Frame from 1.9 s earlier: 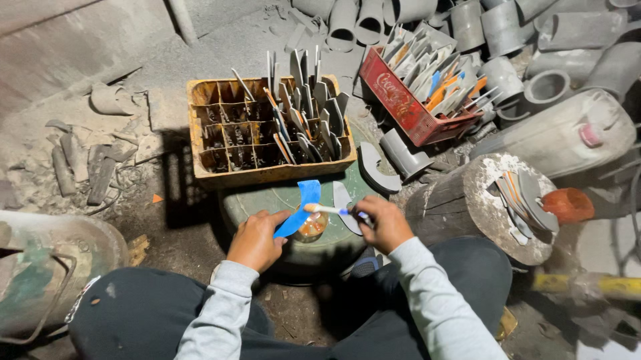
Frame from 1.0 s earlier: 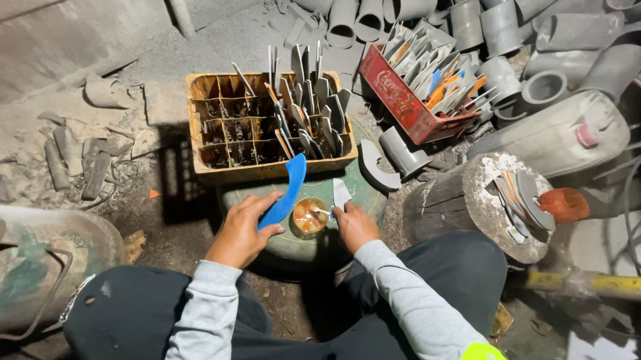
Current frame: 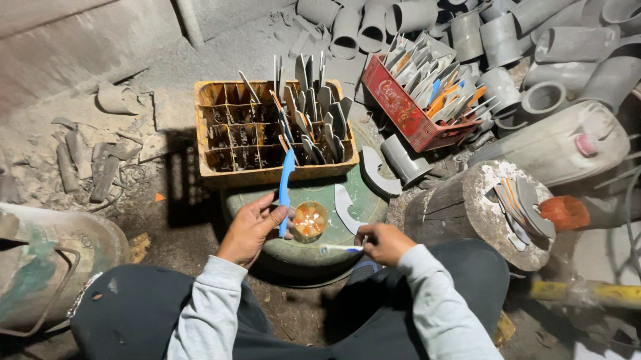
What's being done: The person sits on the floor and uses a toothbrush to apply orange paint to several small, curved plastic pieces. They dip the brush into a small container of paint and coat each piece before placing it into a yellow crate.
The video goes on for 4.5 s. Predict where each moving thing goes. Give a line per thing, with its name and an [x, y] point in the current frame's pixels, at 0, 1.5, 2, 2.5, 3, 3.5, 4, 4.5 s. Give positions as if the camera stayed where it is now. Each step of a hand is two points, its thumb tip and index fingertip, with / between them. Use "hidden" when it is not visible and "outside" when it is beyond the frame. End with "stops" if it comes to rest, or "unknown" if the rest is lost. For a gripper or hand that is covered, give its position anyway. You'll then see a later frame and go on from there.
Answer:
blue and white toothbrush: [350, 248] [366, 188] [351, 200] [366, 193] [357, 198] [369, 194] [357, 201] [360, 201]
blue curved plastic piece: [284, 188] [313, 197] [315, 200] [312, 189] [317, 203] [324, 204] [315, 204] [317, 205]
left hand: [284, 210]/[290, 194] [299, 214]/[319, 216] [304, 212]/[324, 213] [305, 215]/[324, 203] [303, 218]/[326, 220] [311, 229]/[329, 221] [296, 211]/[320, 219] [297, 213]/[320, 223]
right hand: [366, 244]/[359, 240] [384, 203]/[376, 193] [368, 209]/[363, 200] [376, 203]/[374, 194] [371, 210]/[364, 200] [383, 199]/[379, 190] [375, 219]/[361, 207] [384, 219]/[371, 206]

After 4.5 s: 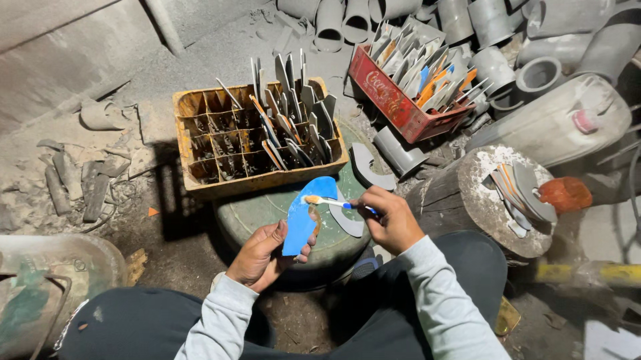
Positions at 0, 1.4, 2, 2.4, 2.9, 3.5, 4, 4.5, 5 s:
blue and white toothbrush: [345, 205] [330, 217] [346, 226] [344, 218] [315, 222] [338, 210] [333, 208] [322, 222] [341, 220]
blue curved plastic piece: [301, 212] [278, 202] [316, 247] [306, 255] [269, 220] [270, 220] [281, 218] [269, 212] [270, 214]
left hand: [279, 223]/[305, 230] [298, 235]/[304, 209] [289, 274]/[303, 213] [282, 277]/[293, 253] [257, 243]/[257, 221] [256, 244]/[258, 225] [266, 240]/[266, 229] [257, 235]/[255, 214] [256, 239]/[258, 222]
right hand: [370, 221]/[355, 209] [318, 240]/[326, 223] [351, 256]/[353, 240] [348, 242]/[341, 219] [332, 227]/[321, 218] [352, 219]/[348, 215] [343, 228]/[337, 217] [339, 227]/[331, 219] [351, 220]/[351, 217]

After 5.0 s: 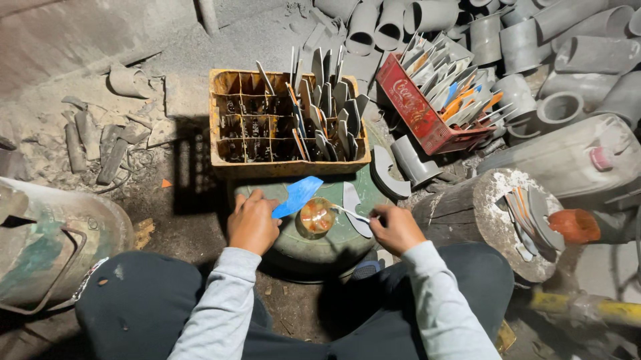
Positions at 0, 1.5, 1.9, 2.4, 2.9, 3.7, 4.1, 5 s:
blue and white toothbrush: [361, 217] [343, 215] [341, 226] [343, 211] [360, 204] [347, 207] [390, 178] [419, 166]
blue curved plastic piece: [293, 201] [316, 215] [318, 211] [318, 209] [314, 206] [316, 213] [319, 193] [323, 190]
left hand: [276, 224]/[280, 207] [299, 235]/[300, 220] [299, 235]/[301, 218] [301, 232]/[299, 217] [296, 229]/[296, 212] [296, 229]/[300, 213] [309, 223]/[306, 202] [318, 226]/[314, 201]
right hand: [371, 218]/[371, 215] [364, 225]/[359, 212] [361, 238]/[357, 227] [358, 229]/[356, 217] [371, 220]/[371, 206] [364, 220]/[361, 208] [392, 191]/[382, 185] [402, 186]/[404, 155]

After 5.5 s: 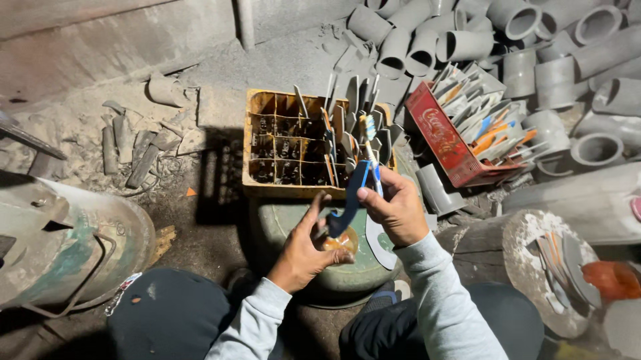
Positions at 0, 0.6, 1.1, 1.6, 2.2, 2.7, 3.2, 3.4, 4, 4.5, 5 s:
blue and white toothbrush: [375, 168] [307, 41] [294, 71] [340, 33] [500, 218] [493, 200] [432, 215] [382, 251] [361, 248] stops
blue curved plastic piece: [351, 203] [307, 74] [298, 92] [302, 100] stops
light grey curved plastic piece: [375, 243] [375, 243] [375, 243] [375, 243] [381, 226] [392, 225] [347, 221] [297, 224] [310, 229] [312, 227] [318, 233]
left hand: [348, 248]/[332, 204] [329, 210]/[296, 178] [331, 209]/[303, 180] [322, 209]/[308, 188] [390, 252]/[381, 235] [396, 237]/[381, 234] [323, 209]/[333, 221] [277, 215]/[293, 222] [293, 218]/[304, 228] [306, 225]/[307, 231] [318, 240]/[317, 243]
right hand: [359, 190]/[359, 180] [305, 68]/[309, 59] [309, 90]/[308, 81] [334, 61]/[335, 50] [490, 226]/[489, 221] [487, 212]/[487, 204] [442, 232]/[442, 221] [394, 263]/[392, 248] [378, 258]/[368, 246] [376, 262]/[376, 246] [358, 269]/[366, 254]

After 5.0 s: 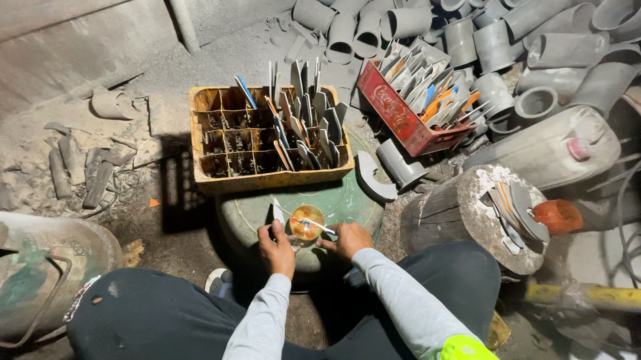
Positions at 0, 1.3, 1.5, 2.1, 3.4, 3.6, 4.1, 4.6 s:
blue and white toothbrush: [324, 228] [353, 207] [352, 209] [344, 208] [327, 223] [352, 205] [323, 228] [330, 221]
light grey curved plastic piece: [277, 216] [298, 221] [296, 219] [292, 212] [296, 214] [296, 212] [271, 205] [277, 203]
left hand: [278, 222]/[279, 226] [280, 218]/[285, 223] [279, 213]/[283, 218] [270, 209]/[278, 210] [275, 209]/[282, 214] [272, 211]/[278, 213] [249, 201]/[259, 202] [257, 199]/[266, 196]
right hand: [319, 244]/[328, 231] [357, 227]/[353, 216] [362, 220]/[359, 211] [359, 225]/[355, 216] [345, 235]/[340, 223] [363, 214]/[360, 207] [339, 232]/[335, 222] [342, 232]/[344, 220]

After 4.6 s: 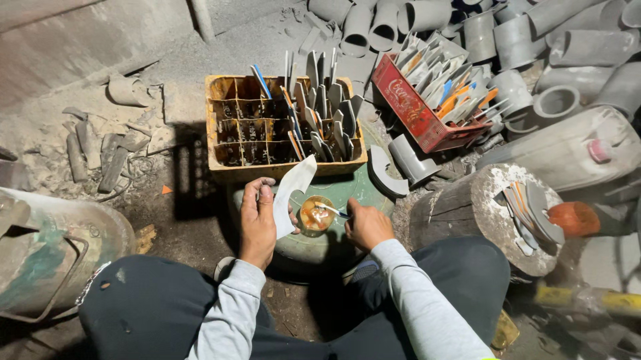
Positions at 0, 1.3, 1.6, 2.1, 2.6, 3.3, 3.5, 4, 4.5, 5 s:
blue and white toothbrush: [338, 212] [383, 212] [380, 213] [360, 214] [352, 225] [382, 203] [367, 214] [382, 200] [357, 226] [389, 183]
light grey curved plastic piece: [285, 192] [320, 225] [333, 253] [315, 205] [322, 212] [325, 215] [328, 221] [336, 222] [327, 212] [329, 213]
left hand: [265, 188]/[275, 184] [293, 247]/[260, 179] [297, 271]/[328, 230] [299, 239]/[295, 213] [303, 246]/[304, 215] [304, 246]/[307, 214] [301, 248]/[309, 221] [305, 251]/[312, 223] [310, 244]/[305, 216] [303, 245]/[305, 213]
right hand: [349, 223]/[352, 211] [359, 247]/[356, 217] [364, 255]/[352, 226] [366, 229]/[362, 217] [367, 231]/[363, 223] [390, 216]/[387, 208] [376, 225]/[374, 217] [388, 212]/[386, 205] [369, 228]/[368, 221] [398, 194]/[393, 189]

